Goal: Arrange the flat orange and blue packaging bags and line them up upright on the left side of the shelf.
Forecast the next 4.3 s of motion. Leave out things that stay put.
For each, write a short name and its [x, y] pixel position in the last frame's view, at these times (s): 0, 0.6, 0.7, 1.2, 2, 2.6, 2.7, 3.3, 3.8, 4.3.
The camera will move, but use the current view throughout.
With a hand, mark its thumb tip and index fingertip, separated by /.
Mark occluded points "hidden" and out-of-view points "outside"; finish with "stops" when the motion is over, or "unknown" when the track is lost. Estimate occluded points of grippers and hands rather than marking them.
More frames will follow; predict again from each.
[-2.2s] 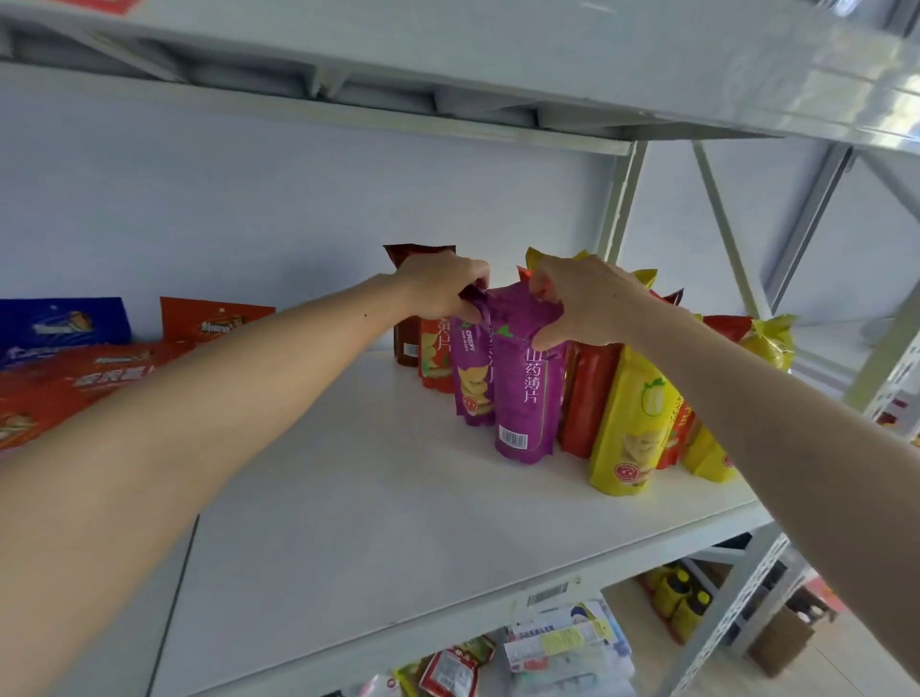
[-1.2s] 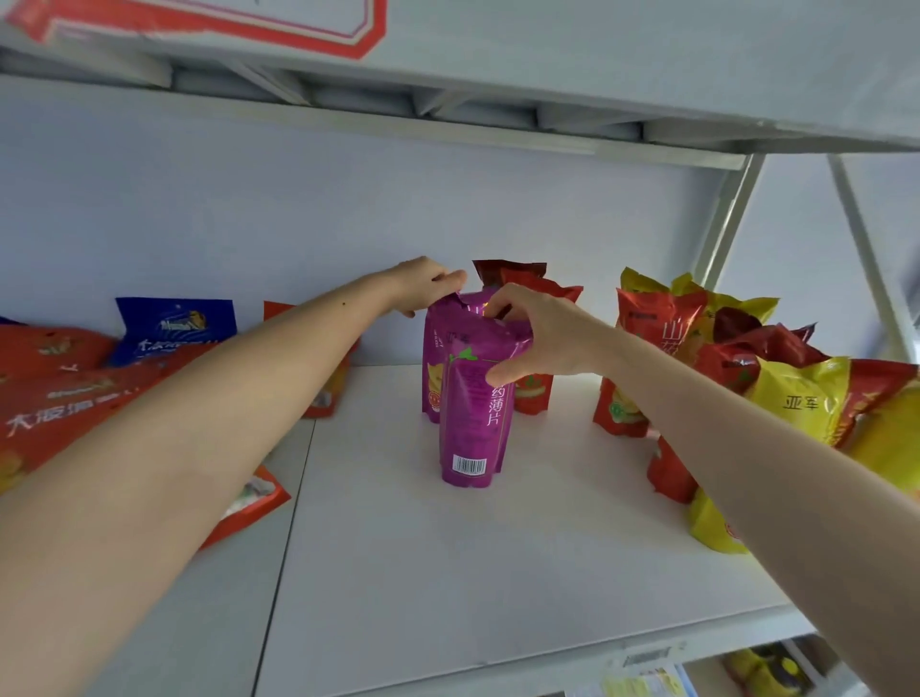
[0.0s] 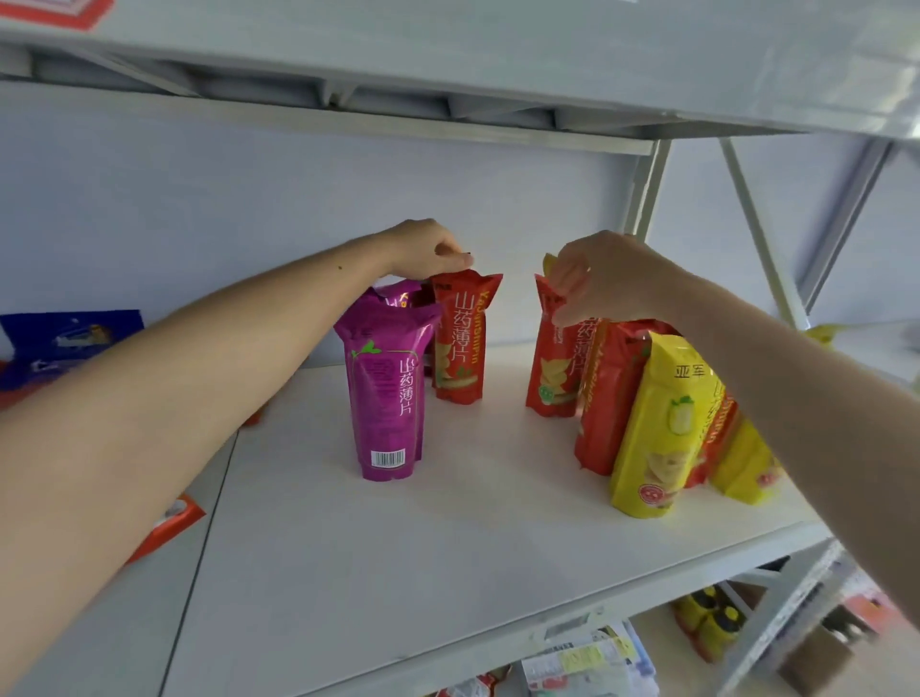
red yam chip pouch: [460, 338] [460, 338] [460, 338] [460, 338] [460, 338] [460, 337] [456, 336] [430, 311] [433, 286] [447, 279]
red yam chip pouch: [609, 395] [609, 395] [609, 395] [623, 404] [533, 388] [521, 363] [506, 352] [471, 334] [468, 328] [456, 314]
dark brown yam chip pouch: [418, 266] [418, 266] [418, 266] [418, 266] [418, 266] [418, 266] [418, 266] hidden hidden [454, 259]
left hand: [473, 260]/[450, 275] [590, 298]/[576, 284] [597, 310]/[586, 288] [635, 341]/[640, 322] [487, 324]/[513, 303] [478, 283]/[480, 265] [477, 282]/[472, 272] [462, 264]/[453, 268] [454, 248]/[448, 258] [439, 257]/[441, 254]
right hand: [557, 322]/[550, 290] [640, 349]/[622, 321] [655, 369]/[629, 318] [673, 379]/[657, 336] [554, 332]/[561, 301] [527, 326]/[517, 311] [517, 317]/[509, 301] [475, 313]/[471, 287] [470, 304]/[465, 277] [463, 251]/[463, 242]

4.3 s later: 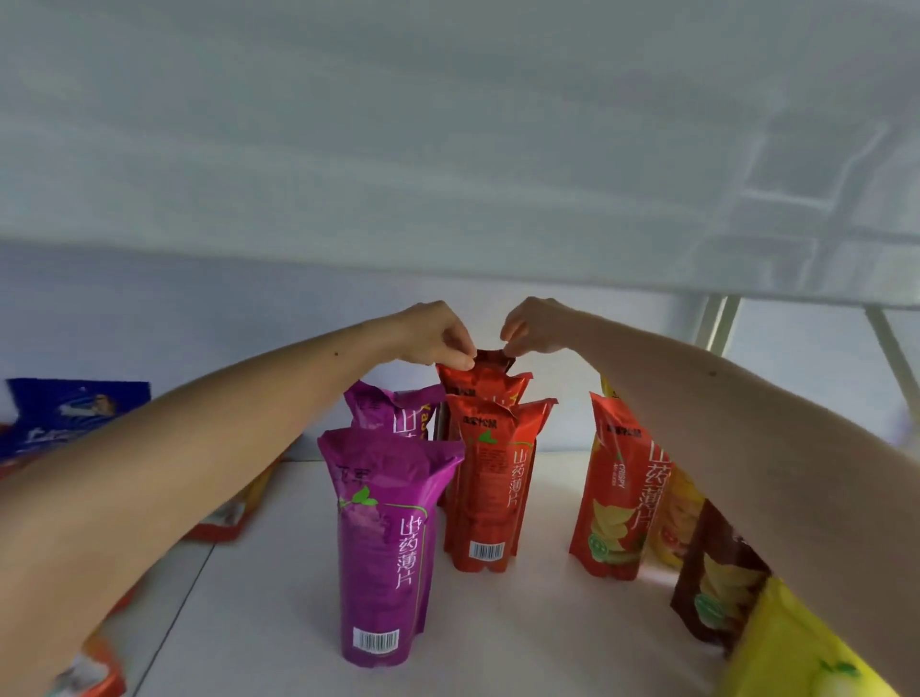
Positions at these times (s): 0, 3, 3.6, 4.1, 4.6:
red yam chip pouch: [482, 385] [533, 516] [530, 464] [527, 419] [527, 419]
red yam chip pouch: [621, 489] hidden hidden [478, 524] [478, 524]
dark brown yam chip pouch: [492, 362] [632, 450] stops
left hand: [474, 359]/[477, 354] [545, 426]/[528, 417] unknown

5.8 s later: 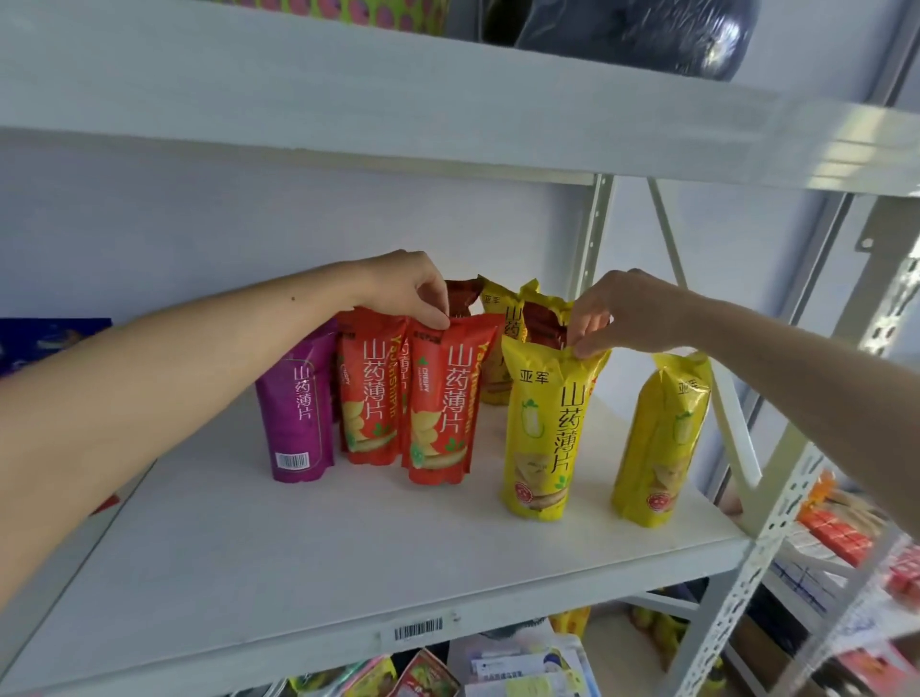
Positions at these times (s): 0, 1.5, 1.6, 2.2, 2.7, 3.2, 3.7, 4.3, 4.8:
purple yam chip pouch: [296, 405] [296, 405] [296, 405] [297, 386] [280, 394] [273, 401] [277, 404] [271, 408] [275, 411]
red yam chip pouch: [444, 400] [426, 397] [426, 399] [424, 395] [386, 403] [392, 400] [390, 402] [379, 412] [375, 414]
left hand: [451, 320]/[448, 319] [387, 313]/[376, 261] [355, 335]/[312, 254] [343, 442]/[260, 392] [330, 452]/[253, 407] [311, 467]/[261, 416] [312, 457]/[267, 406] [298, 468]/[263, 405] [294, 457]/[279, 386]
right hand: [571, 351]/[570, 349] [428, 380]/[463, 291] [408, 404]/[472, 309] [392, 421]/[474, 351] [349, 459]/[431, 392] [353, 470]/[422, 410] [352, 473]/[420, 405] [352, 464]/[431, 396] [308, 259]/[323, 258]

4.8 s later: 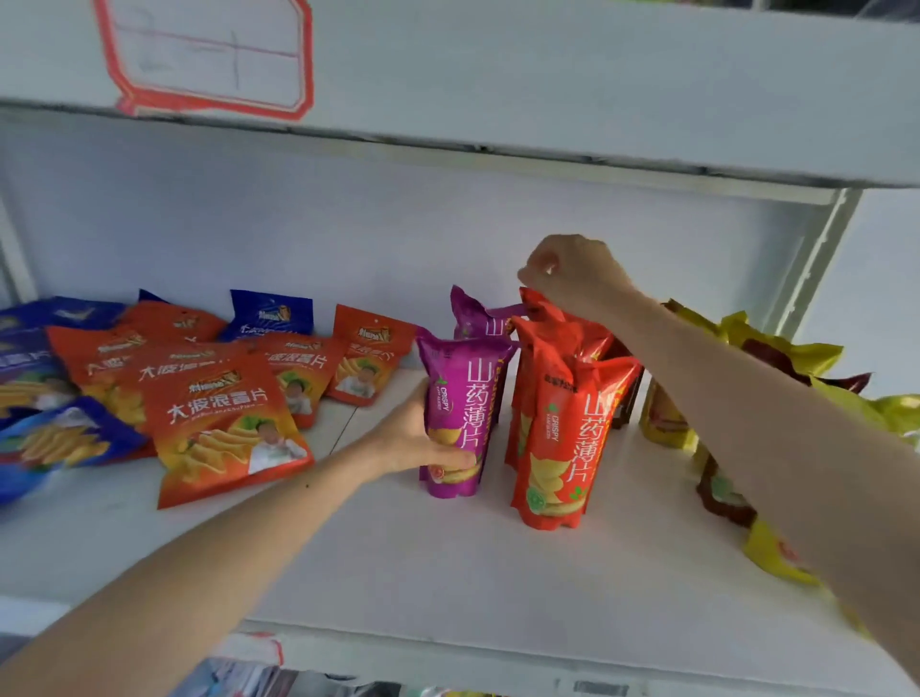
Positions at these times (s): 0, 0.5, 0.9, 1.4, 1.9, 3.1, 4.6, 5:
purple yam chip pouch: [486, 323] [482, 329] [472, 331] stops
dark brown yam chip pouch: [726, 481] [726, 481] [726, 481] [726, 481] [726, 481] [726, 481] [729, 414] [721, 427]
left hand: [474, 463]/[465, 389] [468, 477]/[470, 421] [463, 480]/[471, 422] [399, 416]/[410, 371] [522, 269]/[524, 266] [567, 273]/[537, 286] [664, 324]/[635, 334] [656, 337]/[621, 329]
right hand: [520, 269]/[529, 269] [463, 331]/[468, 319] [443, 338]/[455, 322] [522, 295]/[528, 288] [587, 316]/[594, 310] [650, 289]/[646, 295] [710, 371]/[718, 358] [723, 394]/[717, 369]

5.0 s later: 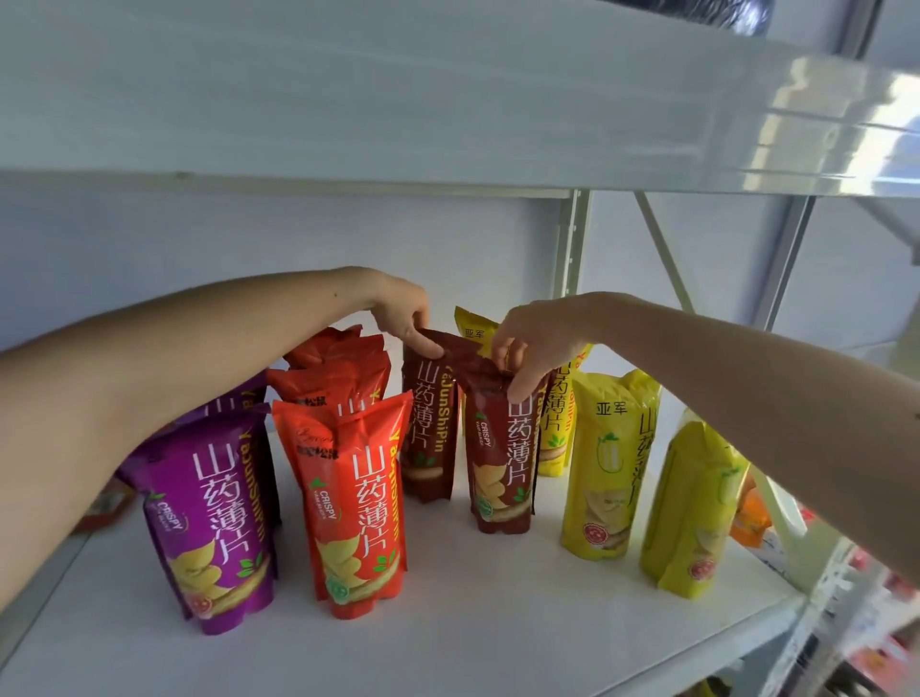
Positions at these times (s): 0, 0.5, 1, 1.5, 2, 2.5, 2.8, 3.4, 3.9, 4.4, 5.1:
dark brown yam chip pouch: [430, 417] [422, 415] [424, 376] [434, 374] [440, 368] stops
dark brown yam chip pouch: [502, 446] [472, 450] [455, 475] stops
yellow yam chip pouch: [609, 464] [609, 464] [609, 464] [609, 464] [609, 464] [609, 464] [609, 464] [609, 464] [609, 464] [604, 460] [552, 439]
yellow yam chip pouch: [696, 506] [696, 506] [696, 506] [696, 506] [696, 506] [696, 506] [696, 506] [696, 506] [696, 506] [671, 484] [595, 464]
yellow yam chip pouch: [556, 410] [556, 410] [556, 410] [556, 410] [556, 410] [538, 400] [533, 404] [540, 399] [565, 420] stops
yellow yam chip pouch: [477, 331] [477, 331] [477, 331] [477, 331] [477, 331] [505, 378] [508, 372] [517, 363] [518, 407] stops
left hand: [444, 351]/[413, 347] [451, 345]/[425, 349] [456, 356]/[436, 356] [459, 362]/[429, 366] [502, 295]/[486, 279] [487, 317]/[485, 327] [504, 312]/[496, 321] [526, 312]/[515, 314] [591, 285]/[574, 282] [631, 420]/[619, 376] [566, 370]/[577, 369]
right hand: [506, 402]/[501, 373] [479, 397]/[470, 371] [462, 416]/[450, 386] [491, 408]/[469, 366] [578, 338]/[573, 307] [564, 365]/[557, 343] [567, 369]/[546, 345] [574, 367]/[546, 329] [639, 340]/[632, 335] [743, 464]/[699, 417] [621, 430]/[636, 404]

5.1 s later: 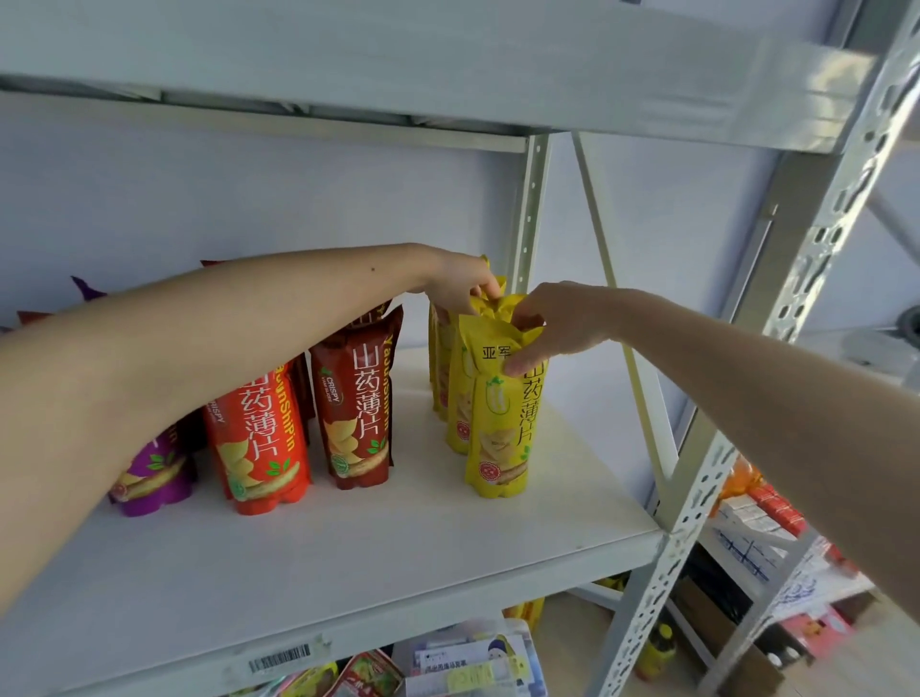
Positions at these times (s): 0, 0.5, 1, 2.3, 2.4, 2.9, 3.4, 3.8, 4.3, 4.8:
red yam chip pouch: [259, 435] [259, 435] [259, 435] [259, 435] [259, 435] [255, 407] [286, 407] stops
dark brown yam chip pouch: [355, 402] [355, 402] [355, 402] [355, 402] [355, 402] [355, 402] [380, 399] stops
yellow yam chip pouch: [463, 381] [458, 370] [456, 358] [491, 293] hidden hidden hidden hidden hidden hidden
yellow yam chip pouch: [503, 407] [496, 400] [490, 392] [483, 385] [483, 386] [482, 396] stops
yellow yam chip pouch: [444, 366] [444, 366] [444, 366] [452, 321] [448, 319] [450, 360] stops
left hand: [475, 315]/[489, 316] [475, 308]/[492, 296] [472, 298]/[487, 284] [465, 289]/[470, 260] [454, 282]/[456, 251] [281, 374]/[292, 308] [286, 379]/[314, 299] [281, 358]/[295, 285] [247, 304]/[262, 284] [250, 312]/[271, 292]
right hand: [497, 366]/[526, 347] [487, 358]/[516, 342] [483, 346]/[505, 331] [478, 351]/[488, 332] [476, 348]/[486, 307] [351, 382]/[353, 323] [383, 363]/[373, 315] [361, 355]/[360, 301] [336, 305]/[335, 275] [354, 302]/[353, 278]

